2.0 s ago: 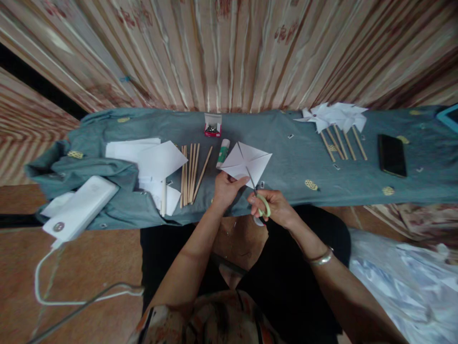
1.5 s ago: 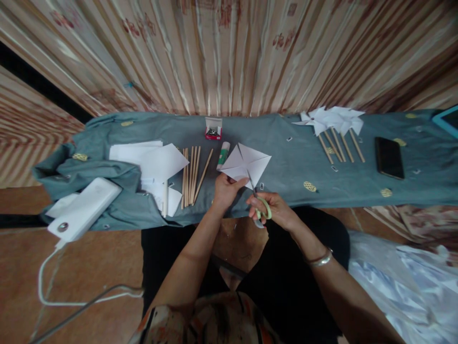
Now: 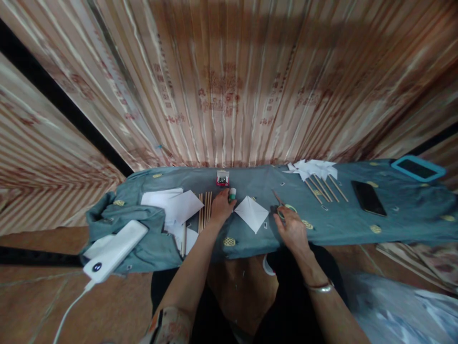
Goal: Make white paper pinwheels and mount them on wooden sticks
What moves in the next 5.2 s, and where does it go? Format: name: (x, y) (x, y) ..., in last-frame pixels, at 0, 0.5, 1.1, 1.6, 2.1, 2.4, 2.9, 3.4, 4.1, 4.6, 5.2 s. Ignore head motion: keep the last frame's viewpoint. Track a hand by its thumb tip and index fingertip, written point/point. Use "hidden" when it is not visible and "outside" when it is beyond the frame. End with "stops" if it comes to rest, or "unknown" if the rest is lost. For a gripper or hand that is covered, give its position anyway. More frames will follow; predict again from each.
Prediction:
green and white glue stick: (232, 196) (250, 209) (263, 208) (274, 205) (271, 204) (270, 202) (264, 203) (261, 202) (258, 201) (255, 202) (256, 204)
translucent white glue cap: (233, 207) (235, 206) (238, 213) (229, 201) (223, 198) stops
left hand: (234, 200)/(232, 191) (250, 212)/(242, 204) (241, 216)/(235, 212) (229, 203)/(228, 193) (258, 233)/(257, 220) stops
right hand: (276, 214)/(274, 209) (255, 219)/(256, 208) (264, 208)/(266, 210) (276, 199)/(274, 202) (272, 201)/(276, 203) (267, 199)/(269, 203) (259, 205)/(264, 205) (255, 206)/(259, 203) (252, 205)/(257, 202) (248, 207)/(254, 206) (250, 210)/(253, 206)

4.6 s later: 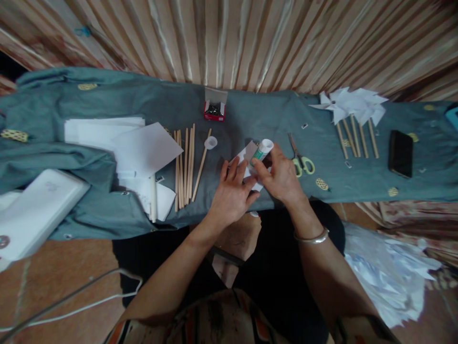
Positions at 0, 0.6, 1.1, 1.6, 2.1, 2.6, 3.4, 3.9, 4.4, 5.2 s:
green and white glue stick: (262, 152) (263, 155) (266, 159) (269, 159) (269, 155) (266, 154) (265, 158) (293, 152) (271, 153) (287, 146)
right hand: (251, 160)/(259, 157) (253, 165)/(258, 158) (257, 167)/(261, 161) (262, 166)/(266, 159) (261, 162)/(266, 157) (257, 162)/(263, 157) (255, 166)/(260, 158) (289, 149)/(289, 155) (264, 158)/(268, 156) (287, 147)/(284, 152)

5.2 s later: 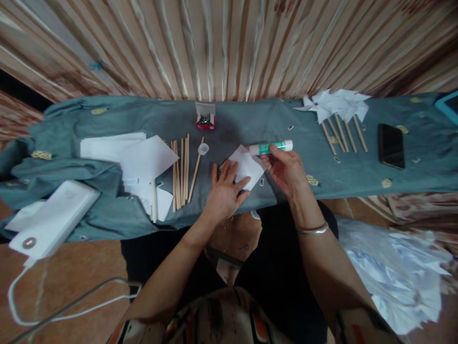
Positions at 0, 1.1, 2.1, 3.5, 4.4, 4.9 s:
white paper pinwheel sheet: (243, 167) (247, 171) (247, 171) (246, 166) (250, 182) (252, 182)
green and white glue stick: (270, 147) (256, 159) (249, 171) (220, 151) stops
translucent white glue cap: (203, 148) (226, 160) (234, 175) (207, 159) stops
left hand: (248, 193)/(249, 179) (230, 168)/(231, 155) (234, 180)/(239, 169) (237, 185)/(240, 184) (249, 201)/(252, 197) (248, 198)/(252, 194)
right hand: (268, 148)/(267, 153) (266, 163)/(264, 155) (257, 173)/(254, 168) (261, 179)/(251, 172) (253, 194)/(253, 193) (256, 193)/(256, 190)

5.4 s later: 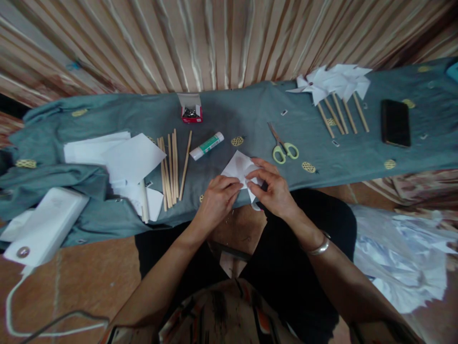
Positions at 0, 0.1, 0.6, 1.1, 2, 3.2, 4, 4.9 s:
left hand: (239, 191)/(245, 187) (240, 191)/(244, 187) (240, 191)/(245, 187) (240, 191)/(244, 187) (228, 186)/(234, 183) (240, 202)/(245, 192) (239, 202)/(246, 196) (239, 201)/(244, 196)
right hand: (250, 183)/(245, 180) (250, 183)/(244, 178) (251, 181)/(242, 176) (249, 181)/(240, 178) (260, 182)/(251, 172) (247, 188)/(246, 190) (246, 188)/(244, 188) (248, 193)/(235, 188)

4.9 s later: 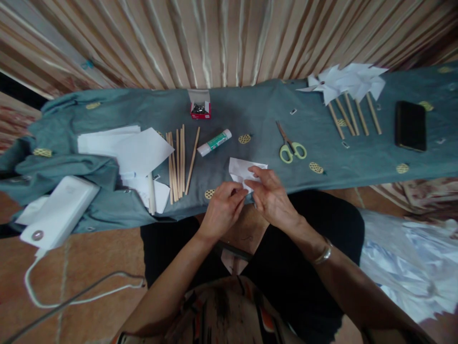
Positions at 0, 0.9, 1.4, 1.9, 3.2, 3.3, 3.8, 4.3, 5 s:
left hand: (244, 198)/(249, 193) (246, 201)/(249, 192) (231, 198)/(236, 194) (239, 196)/(241, 192) (239, 196)/(243, 190) (238, 196)/(244, 191) (238, 196)/(242, 191) (237, 195)/(243, 190) (237, 196)/(239, 192)
right hand: (254, 190)/(240, 185) (264, 186)/(252, 178) (253, 197)/(248, 191) (248, 195)/(245, 189) (247, 185)/(245, 188) (247, 184)/(246, 188) (247, 184)/(241, 184) (249, 187)/(237, 184) (241, 195)/(231, 186)

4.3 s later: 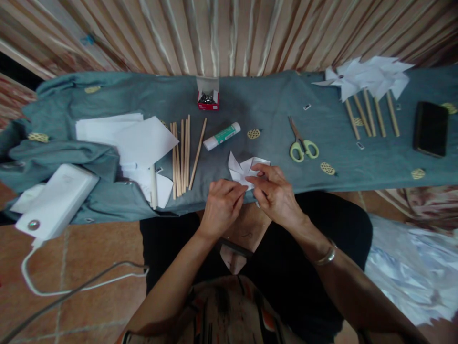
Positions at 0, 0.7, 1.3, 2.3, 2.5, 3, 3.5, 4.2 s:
left hand: (244, 193)/(249, 188) (244, 193)/(245, 190) (232, 186)/(236, 182) (233, 198)/(237, 194) (233, 200)/(237, 195) (239, 198)/(241, 194) (239, 201)/(247, 191) (239, 200)/(245, 194)
right hand: (257, 185)/(244, 181) (247, 193)/(237, 182) (271, 177)/(267, 161) (260, 200)/(252, 190) (255, 203)/(249, 193) (254, 200)/(250, 192) (249, 187)/(248, 188) (249, 188)/(247, 191)

